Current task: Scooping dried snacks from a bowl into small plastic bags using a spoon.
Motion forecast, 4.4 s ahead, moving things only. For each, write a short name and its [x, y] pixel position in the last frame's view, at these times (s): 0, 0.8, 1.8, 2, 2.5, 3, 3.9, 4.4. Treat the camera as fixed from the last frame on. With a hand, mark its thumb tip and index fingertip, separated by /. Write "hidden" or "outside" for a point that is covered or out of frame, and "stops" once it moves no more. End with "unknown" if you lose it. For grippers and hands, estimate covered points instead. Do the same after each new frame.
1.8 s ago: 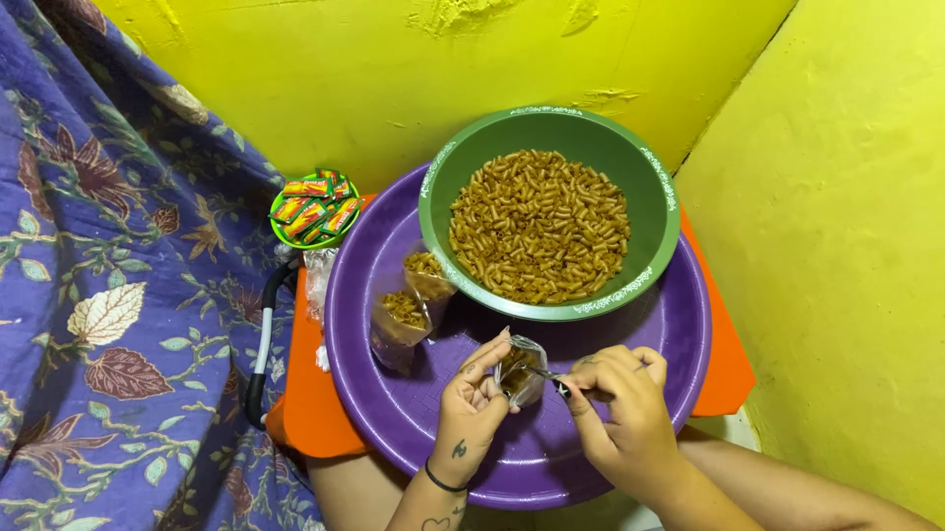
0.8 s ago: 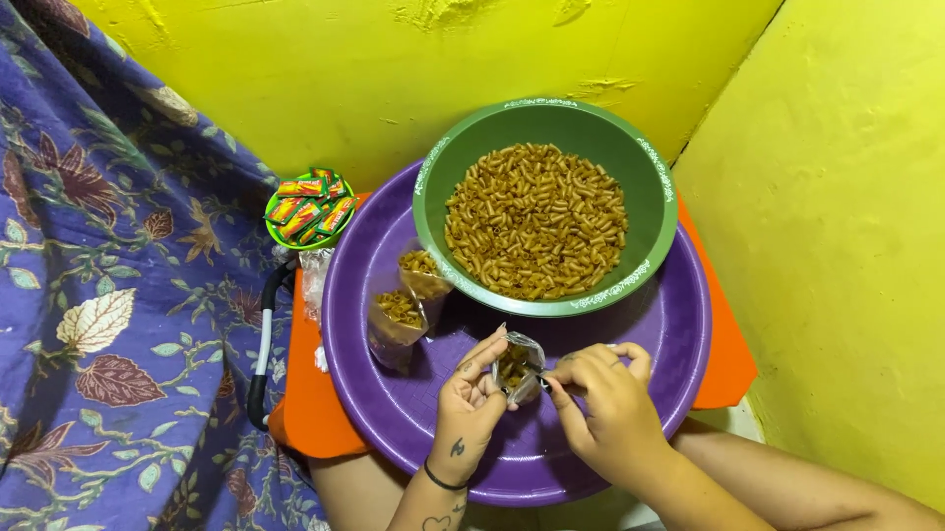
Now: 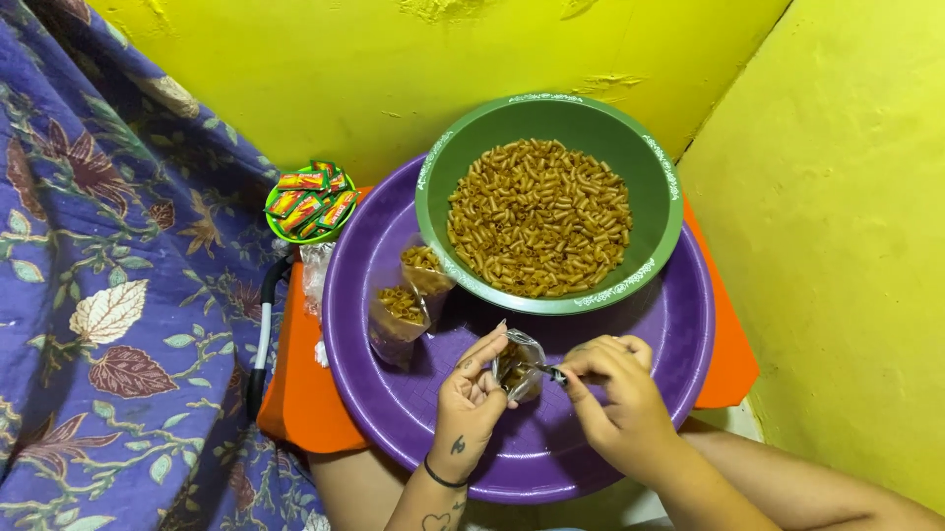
metal spoon: [542, 369] [582, 220] [562, 264] [577, 295] [546, 375] [545, 373] [548, 366] [541, 374]
right hand: [570, 377]/[568, 374] [618, 218]/[613, 207] [619, 243]/[608, 234] [632, 284]/[623, 271] [567, 398]/[562, 382] [569, 397]/[567, 387] [570, 392]/[567, 380] [563, 393]/[555, 384]

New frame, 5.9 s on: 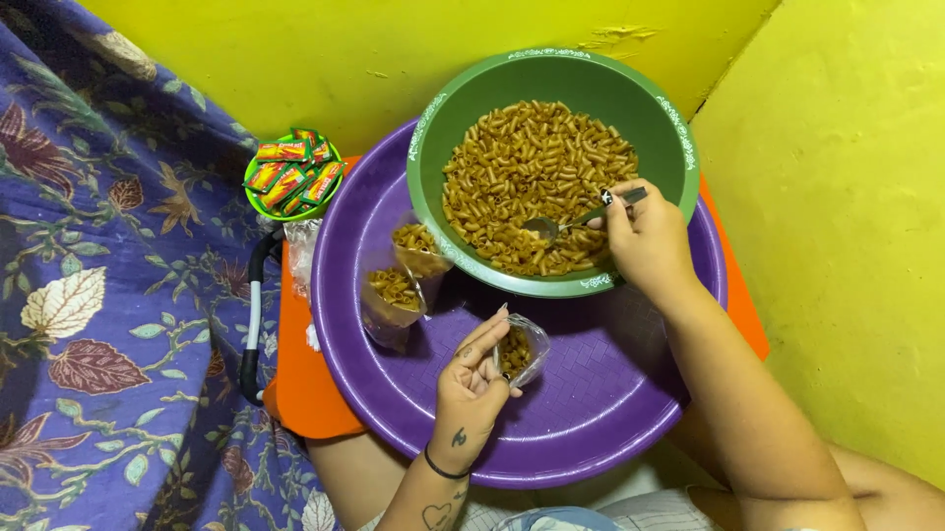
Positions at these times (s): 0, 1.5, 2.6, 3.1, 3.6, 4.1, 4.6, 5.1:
metal spoon: [580, 218] [550, 365] [546, 355] [544, 358] [551, 357] [547, 357] [542, 361] [580, 337]
right hand: [613, 205]/[611, 197] [575, 393]/[562, 373] [569, 378]/[561, 368] [569, 375]/[561, 368] [569, 374]/[560, 368] [568, 374]/[559, 366] [564, 377]/[555, 369] [613, 357]/[605, 342]

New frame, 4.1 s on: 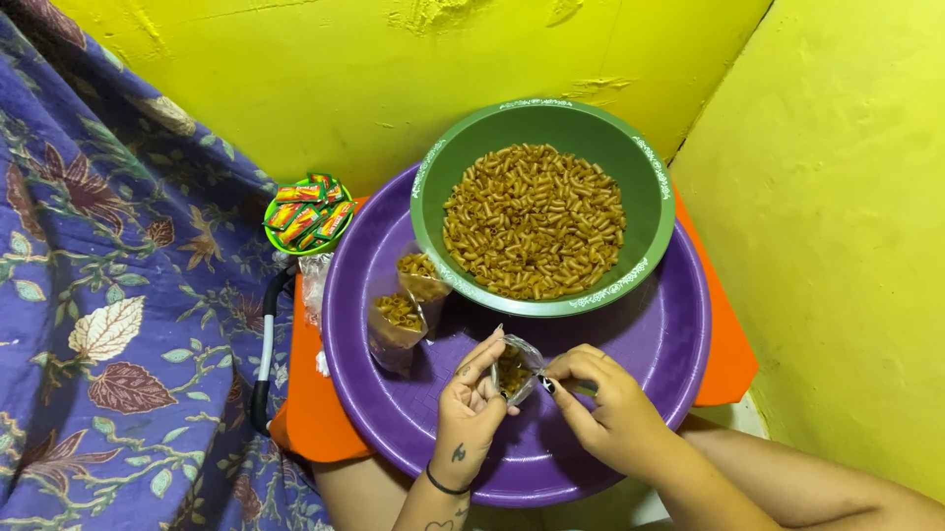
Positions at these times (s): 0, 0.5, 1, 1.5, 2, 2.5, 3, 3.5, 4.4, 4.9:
metal spoon: [537, 375] [534, 378] [568, 354] [583, 228] [573, 239] [579, 297] [557, 351] [559, 379] [549, 381] [558, 392]
left hand: [506, 398]/[505, 343] [507, 398]/[505, 343] [503, 399]/[502, 343] [506, 396]/[504, 341] [506, 401]/[506, 344] [505, 399]/[501, 344] [517, 402]/[471, 332] [529, 395]/[508, 348] [538, 402]/[516, 346] [553, 407]/[531, 378]
right hand: [558, 390]/[549, 382] [554, 394]/[546, 385] [599, 373]/[590, 358] [608, 223]/[608, 214] [606, 216]/[602, 213] [616, 286]/[611, 276] [583, 377]/[579, 365] [569, 402]/[563, 389] [568, 398]/[566, 392] [579, 415]/[575, 411]

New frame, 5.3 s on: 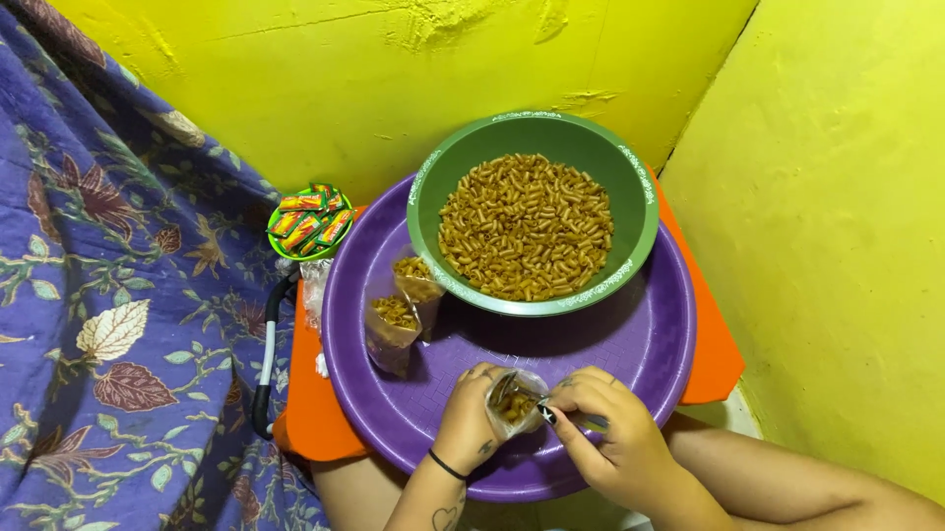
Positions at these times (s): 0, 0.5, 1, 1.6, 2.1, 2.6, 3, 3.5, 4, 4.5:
metal spoon: [536, 397] [542, 402] [543, 393] [634, 378] [528, 373] [528, 359] [525, 365] [510, 363] [519, 367] [530, 379]
small clear plastic bag of snacks: [515, 404] [518, 415] [514, 404] [517, 395] [517, 413] [518, 407] [501, 384] [497, 390] [504, 394] [515, 397]
left hand: [535, 421]/[517, 379] [540, 432]/[517, 387] [534, 415]/[514, 383] [523, 402]/[524, 384] [508, 393]/[513, 383] [488, 401]/[480, 403] [470, 378]/[457, 388] [475, 391]/[459, 384] [466, 397]/[461, 383] [479, 398]/[495, 376]
right hand: [556, 422]/[549, 413] [561, 417]/[557, 415] [565, 415]/[561, 411] [638, 344]/[628, 366] [528, 395]/[536, 381] [543, 392]/[546, 381] [543, 390]/[538, 373] [522, 387]/[519, 360] [535, 388]/[523, 363] [540, 396]/[528, 384]

